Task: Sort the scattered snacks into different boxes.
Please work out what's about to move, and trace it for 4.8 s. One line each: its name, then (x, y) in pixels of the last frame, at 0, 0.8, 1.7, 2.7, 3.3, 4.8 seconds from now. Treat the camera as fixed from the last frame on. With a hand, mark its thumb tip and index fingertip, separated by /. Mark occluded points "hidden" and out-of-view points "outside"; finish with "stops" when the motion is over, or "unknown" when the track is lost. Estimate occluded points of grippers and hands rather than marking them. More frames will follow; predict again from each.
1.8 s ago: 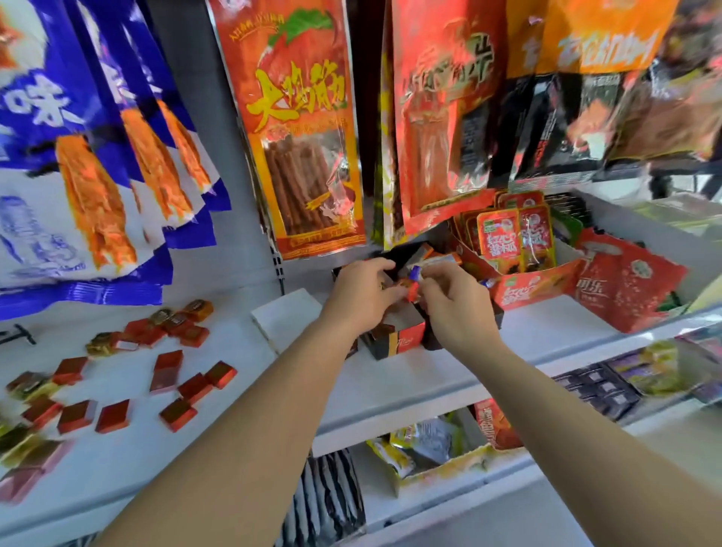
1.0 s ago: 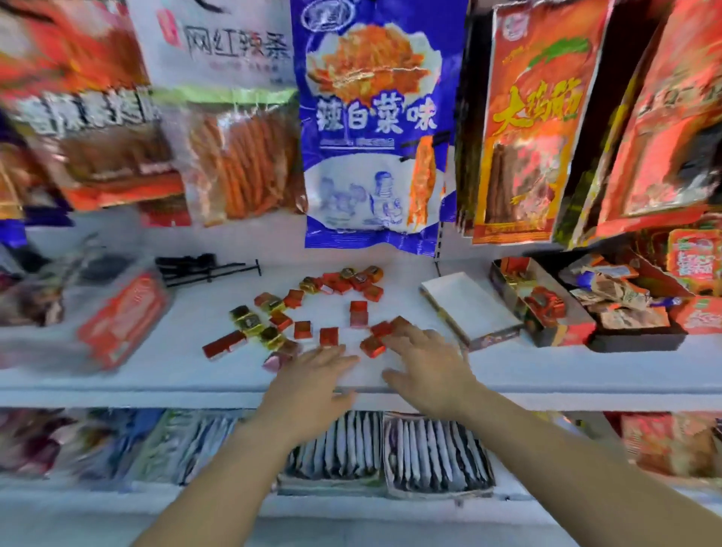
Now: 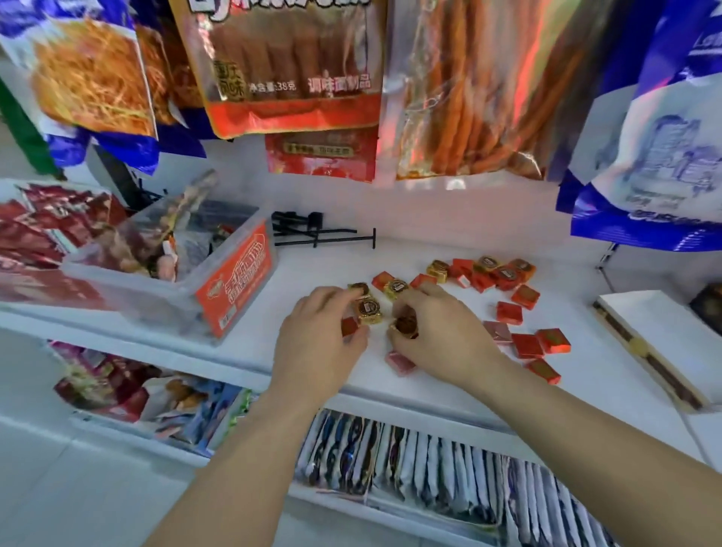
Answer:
handful of gold-wrapped chocolates: (365, 305) (362, 290) (716, 416) hidden hidden hidden
handful of gold-wrapped chocolates: (405, 324) (403, 289) outside hidden hidden hidden
gold-wrapped chocolate: (438, 270) (438, 270) (438, 270) (438, 270) (434, 275) (555, 275)
left hand: (363, 327)/(358, 293) (371, 296)/(360, 274) outside (558, 385)/(534, 326) (432, 332)/(422, 285) (460, 312)/(460, 293)
right hand: (391, 335)/(392, 316) (400, 298)/(397, 277) outside (614, 385)/(597, 340) (433, 284)/(423, 254) (558, 278)/(544, 256)

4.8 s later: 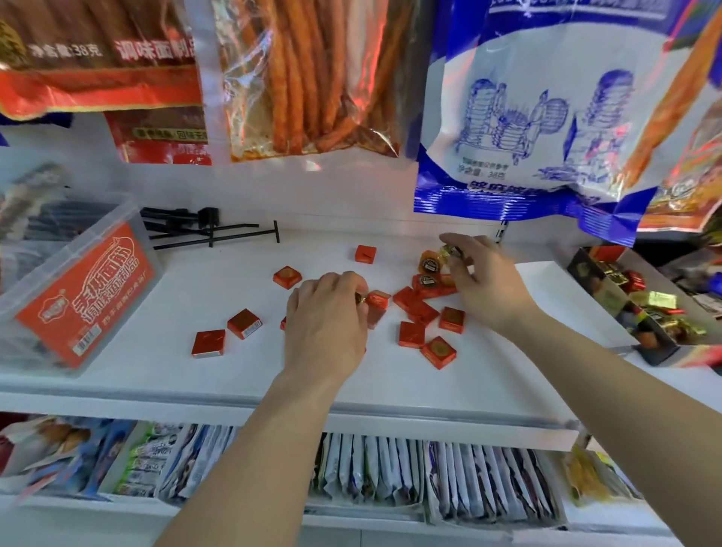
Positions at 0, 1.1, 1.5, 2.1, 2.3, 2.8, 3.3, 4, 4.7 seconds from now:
gold-wrapped chocolate: (453, 253) (623, 294) (667, 285) hidden hidden hidden hidden hidden hidden
red and gold foil chocolates: (430, 265) (459, 271) (589, 281) (680, 290) (681, 306) (681, 306) (681, 306) hidden hidden
pink square candy: (307, 359) (307, 359) (307, 359) (307, 359) (307, 359) (307, 359) (306, 353) (304, 344) hidden
handful of red square candies: hidden hidden (439, 351) (439, 351) (439, 351) (437, 349) (435, 348) (440, 325) (414, 338)
left hand: (361, 299)/(361, 279) (488, 276)/(452, 251) (630, 290)/(592, 272) (689, 311)/(675, 254) (675, 332)/(668, 292) (514, 412)/(495, 344) (337, 370)/(343, 338) (313, 354)/(316, 330) (373, 351)/(369, 330)
right hand: (452, 255)/(440, 235) (609, 303)/(606, 274) (675, 279)/(666, 247) outside outside (639, 374)/(625, 331) (421, 362)/(428, 316) (433, 335)/(430, 313) (397, 350)/(404, 327)

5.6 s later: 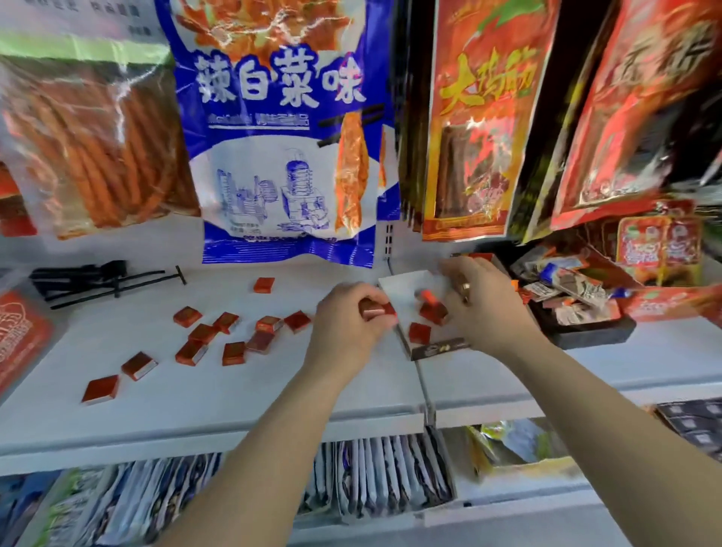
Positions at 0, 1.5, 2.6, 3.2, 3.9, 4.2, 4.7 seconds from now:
handful of red square candies: (431, 309) (412, 324) hidden hidden hidden hidden hidden
red square candy: (233, 353) (203, 360) (373, 304) hidden hidden hidden hidden
pair of red square candies: (120, 378) (120, 378) (120, 378) (120, 378) (152, 373) (166, 369) (238, 362)
handful of red square candies: (203, 335) (203, 335) (203, 335) (203, 335) (183, 348) (224, 360) (296, 355)
left hand: (394, 319)/(388, 302) (231, 365)/(228, 344) (387, 312)/(390, 292) (299, 350)/(296, 325) (159, 383)/(158, 345) (171, 369)/(179, 354) (247, 362)/(254, 342)
right hand: (442, 290)/(442, 262) (305, 313)/(300, 297) (441, 300)/(435, 275) (388, 321)/(378, 304) (169, 360)/(187, 329) (215, 372)/(225, 344) (285, 359)/(299, 351)

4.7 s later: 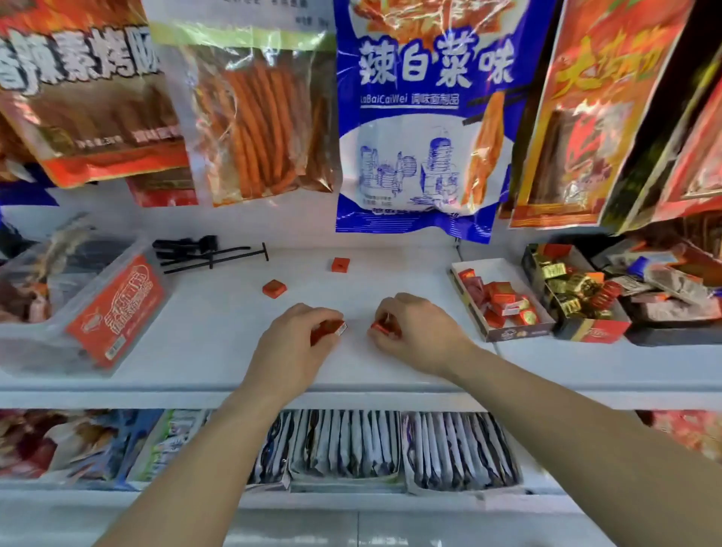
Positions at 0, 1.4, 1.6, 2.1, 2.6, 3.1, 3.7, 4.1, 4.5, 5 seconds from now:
shallow white cardboard box: (500, 299) (500, 299) (500, 299) (500, 299) (500, 299) (502, 302) (495, 321) (449, 352) stops
handful of red square candies: (385, 327) (509, 281) hidden hidden hidden hidden hidden hidden hidden hidden
red square candy: (274, 289) (274, 289) (274, 289) (286, 309) (299, 330) (473, 293) hidden hidden hidden hidden
red square candy: (340, 265) (340, 265) (340, 265) (340, 265) (339, 300) (523, 306) hidden hidden hidden hidden
left hand: (337, 331)/(342, 314) (491, 308)/(498, 296) (483, 299)/(486, 289) (316, 322)/(300, 282) (296, 329)/(306, 323) (490, 298)/(492, 290) (477, 355)/(476, 347) (418, 375)/(421, 376) (439, 349)/(427, 331) (427, 345)/(433, 324)
right hand: (371, 331)/(381, 326) (515, 275)/(509, 277) (514, 302)/(509, 295) (357, 317)/(350, 295) (343, 301)/(334, 294) (521, 318)/(526, 306) (508, 367)/(484, 348) (470, 361)/(454, 345) (453, 338)/(443, 321) (467, 341)/(471, 319)

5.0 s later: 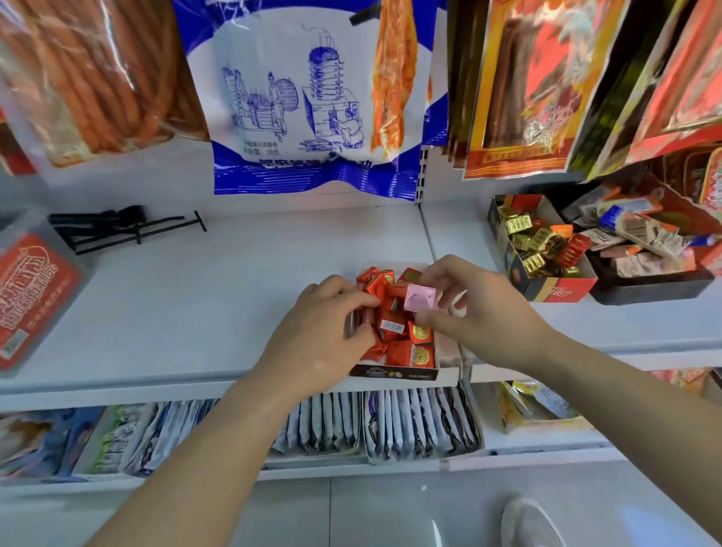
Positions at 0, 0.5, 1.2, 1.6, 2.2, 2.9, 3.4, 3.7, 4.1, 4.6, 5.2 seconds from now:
pink square candy: (420, 298) (417, 300) (405, 294) (406, 296) (401, 296) (430, 266) (447, 286) (440, 290) (429, 304) (431, 303) (357, 340)
pink square candy: hidden (362, 316) (369, 295) (378, 298) (376, 293) (427, 277) hidden hidden hidden hidden hidden
red square candy: hidden hidden (367, 345) (367, 345) (367, 345) (367, 345) (367, 345) (367, 345) (368, 338) (371, 341) (330, 326)
left hand: (373, 320)/(381, 295) (370, 319)/(383, 301) (374, 309)/(369, 276) (378, 308)/(374, 274) (379, 300)/(367, 277) (369, 311)/(374, 292) (391, 312)/(384, 286) (371, 304)/(374, 301) (366, 328)/(390, 310) (371, 336)/(382, 323) (329, 322)/(342, 309)
right hand: (416, 314)/(420, 288) (419, 309)/(414, 297) (409, 307)/(406, 274) (414, 300)/(398, 280) (409, 297)/(398, 270) (428, 264)/(426, 255) (443, 279)/(441, 272) (433, 282)/(433, 273) (426, 299)/(423, 289) (427, 298)/(425, 288) (355, 331)/(356, 322)

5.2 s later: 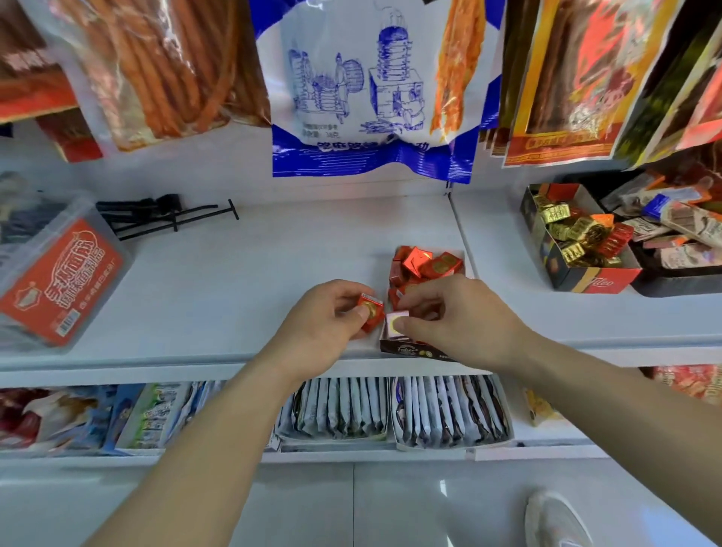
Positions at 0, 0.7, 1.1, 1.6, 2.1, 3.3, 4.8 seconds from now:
red square candy: (370, 311) (406, 294) (418, 281) (423, 274) (428, 278) (427, 278) (413, 304)
red square candy: hidden (422, 301) (465, 278) (461, 279) (455, 289) (444, 280) (422, 301)
left hand: (366, 308)/(379, 295) (418, 304)/(415, 270) (416, 290)/(421, 259) (424, 291)/(424, 263) (431, 300)/(433, 259) (418, 291)/(424, 256) (405, 305)/(400, 288)
right hand: (394, 316)/(393, 309) (424, 292)/(420, 288) (477, 268)/(470, 264) (470, 280)/(465, 261) (463, 288)/(447, 274) (449, 282)/(435, 265) (414, 297)/(414, 293)

